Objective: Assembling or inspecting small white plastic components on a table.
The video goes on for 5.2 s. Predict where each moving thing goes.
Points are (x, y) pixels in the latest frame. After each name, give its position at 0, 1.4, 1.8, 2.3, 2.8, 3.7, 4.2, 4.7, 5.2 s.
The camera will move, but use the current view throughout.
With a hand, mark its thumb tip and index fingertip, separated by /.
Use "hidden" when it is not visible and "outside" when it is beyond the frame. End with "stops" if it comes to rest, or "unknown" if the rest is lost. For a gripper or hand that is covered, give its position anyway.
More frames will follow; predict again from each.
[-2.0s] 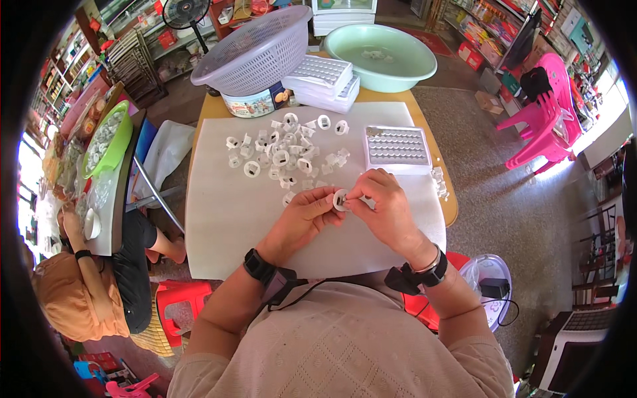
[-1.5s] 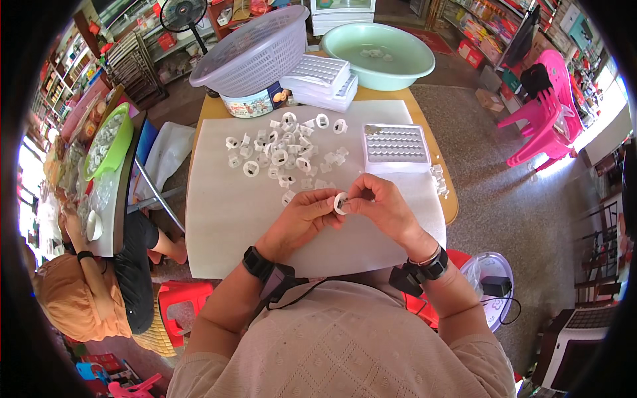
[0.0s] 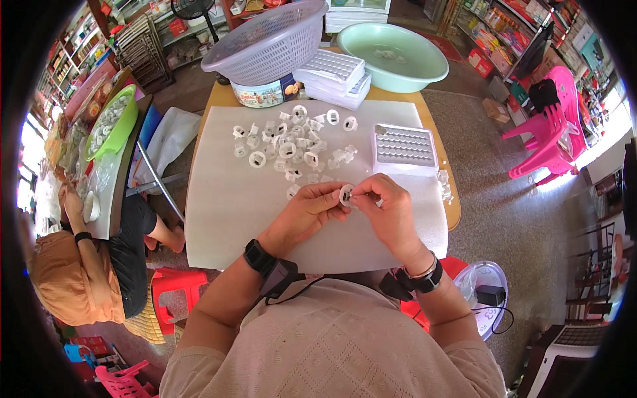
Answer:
round white plastic housing: (346, 195) (332, 179) (334, 183) (339, 186) (345, 191) (337, 204) (339, 206) (350, 197) (350, 196)
small white plastic cover: hidden hidden (368, 208) (357, 206) (352, 197) (342, 212) hidden hidden hidden
left hand: (336, 191)/(351, 187) (319, 176)/(333, 175) (322, 180)/(336, 175) (326, 183)/(341, 176) (333, 189)/(347, 181) (329, 183)/(335, 201) (336, 184)/(338, 203) (350, 201)/(351, 192) (347, 200)/(348, 191)
right hand: (358, 195)/(361, 191) (360, 206)/(361, 200) (383, 218)/(377, 208) (369, 211)/(368, 206) (358, 201)/(360, 195) (354, 218)/(351, 210) (352, 217)/(355, 201) (359, 203)/(360, 198) (360, 202)/(362, 197)

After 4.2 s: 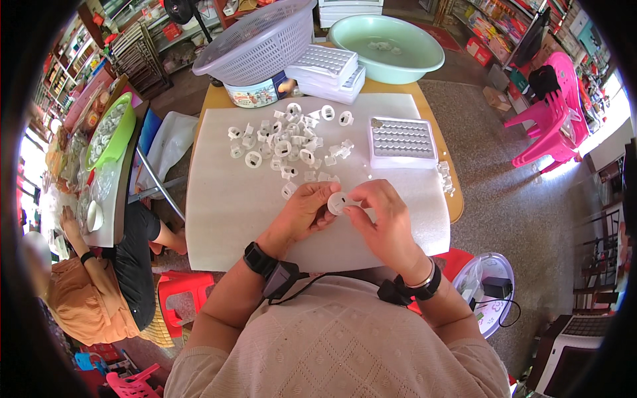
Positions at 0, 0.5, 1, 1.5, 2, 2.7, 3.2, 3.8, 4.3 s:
round white plastic housing: (337, 203) (348, 193) (349, 192) (358, 190) (369, 184) (371, 207) (367, 190) hidden hidden
left hand: (333, 181)/(336, 200) (348, 198)/(349, 188) (346, 196)/(347, 187) (355, 196)/(357, 190) (364, 189)/(371, 181) (377, 134)/(378, 139) (367, 200)/(368, 179) (350, 94)/(341, 87) (299, 156)/(292, 128)
right hand: (351, 214)/(352, 198) (358, 199)/(359, 194) (359, 198)/(361, 193) (367, 195)/(367, 188) (377, 190)/(375, 183) (397, 186)/(390, 187) (397, 189)/(391, 189) stops

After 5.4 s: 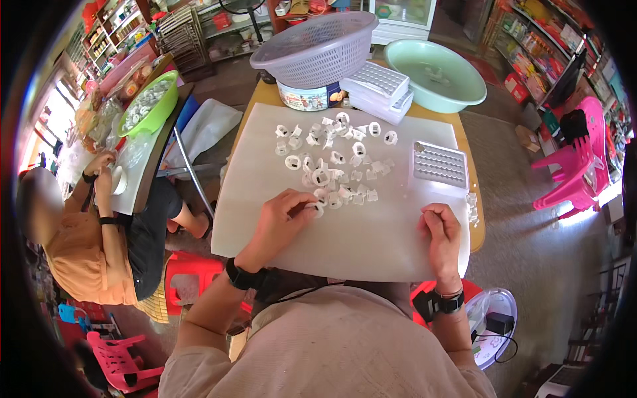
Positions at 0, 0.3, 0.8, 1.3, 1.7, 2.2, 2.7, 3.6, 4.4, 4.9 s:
round white plastic housing: (316, 210) (355, 213) (367, 207) (371, 212) (370, 212) (377, 221) (374, 213) (371, 220) (374, 220) (370, 210)
left hand: (315, 213)/(316, 198) (349, 211)/(358, 203) (363, 212)/(372, 194) (361, 210)/(374, 200) (364, 216)/(373, 202) (371, 221)/(381, 214) (367, 209)/(379, 205) (367, 214)/(382, 214) (368, 215)/(381, 213) (360, 205)/(376, 203)
right hand: (429, 213)/(423, 211) (377, 216)/(375, 203) (379, 210)/(376, 206) (383, 208)/(382, 203) (386, 211)/(386, 207) (425, 147)/(426, 149) (407, 211)/(407, 209) (381, 222)/(384, 216) (423, 143)/(422, 142) (400, 194)/(403, 191)

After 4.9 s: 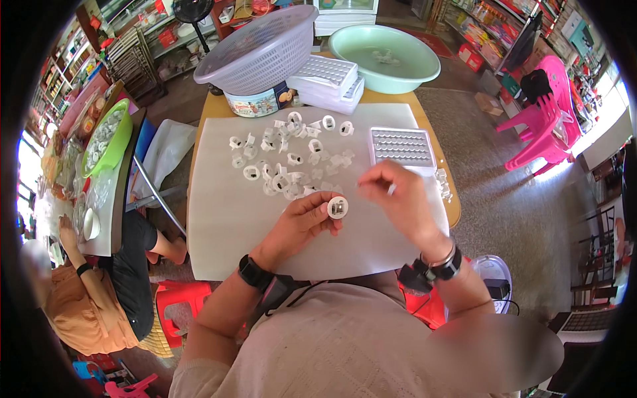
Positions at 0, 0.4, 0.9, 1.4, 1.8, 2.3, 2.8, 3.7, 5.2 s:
round white plastic housing: (337, 207) (339, 209) (341, 218) (342, 216) (350, 236) (350, 238) (343, 222) (342, 213) (346, 212)
small white plastic cover: hidden hidden hidden hidden (337, 190) (349, 200) (373, 222) (347, 217) hidden
left hand: (326, 204)/(342, 198) (330, 206)/(345, 200) (338, 213)/(348, 208) (336, 211)/(348, 213) (345, 232)/(354, 230) (346, 235)/(355, 231) (339, 219)/(346, 216) (332, 210)/(346, 205) (336, 207)/(341, 203)
right hand: (365, 186)/(368, 182) (350, 208)/(351, 205) (352, 216)/(350, 208) (350, 214)/(349, 205) (365, 195)/(363, 188) (356, 198)/(356, 191) (386, 228)/(390, 226) (359, 222)/(359, 218) (353, 218)/(354, 212)

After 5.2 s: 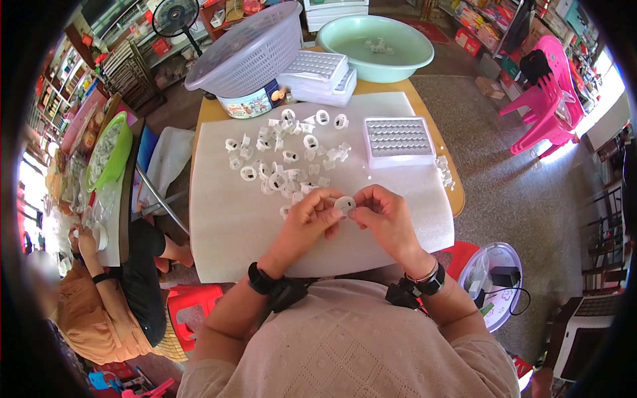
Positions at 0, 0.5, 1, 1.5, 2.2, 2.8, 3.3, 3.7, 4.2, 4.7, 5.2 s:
round white plastic housing: (344, 206) (340, 203) (379, 106) hidden hidden hidden hidden hidden hidden hidden hidden
round white plastic housing: hidden hidden hidden (290, 211) (329, 203) (337, 207) (345, 214) (350, 198) (343, 190) stops
left hand: (333, 201)/(339, 198) (336, 208)/(337, 201) (344, 218)/(348, 206) (350, 235)/(354, 228) (315, 202)/(328, 191) (324, 205)/(338, 193) (333, 201)/(350, 205) (338, 191)/(353, 190) (332, 186)/(347, 182) (333, 188)/(348, 184) (333, 192)/(349, 184)
right hand: (352, 212)/(353, 206) (348, 208)/(351, 203) (386, 112)/(388, 107) (325, 182)/(322, 176) (355, 205)/(348, 190) (348, 204)/(345, 199) (353, 204)/(350, 197) (379, 132)/(377, 133) (378, 183)/(376, 178) (378, 201)/(377, 195) (374, 198)/(372, 194)

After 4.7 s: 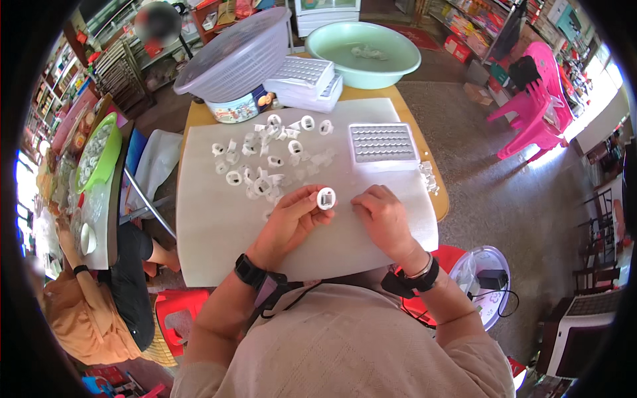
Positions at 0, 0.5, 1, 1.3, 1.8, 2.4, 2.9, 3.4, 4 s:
round white plastic housing: (325, 198) (327, 200) (331, 207) (332, 210) (329, 203) stops
left hand: (314, 193)/(329, 189) (315, 198)/(330, 190) (320, 201)/(336, 196) (324, 204)/(340, 201) (316, 198)/(332, 194) (319, 199)/(336, 197) (314, 195)/(330, 190) stops
right hand: (360, 206)/(358, 200) (355, 203)/(353, 199) (339, 206)/(342, 201) (333, 209)/(343, 204) (387, 153)/(387, 147) (371, 157)/(370, 156) (344, 199)/(343, 192) (339, 210)/(339, 203) (340, 211)/(338, 204)

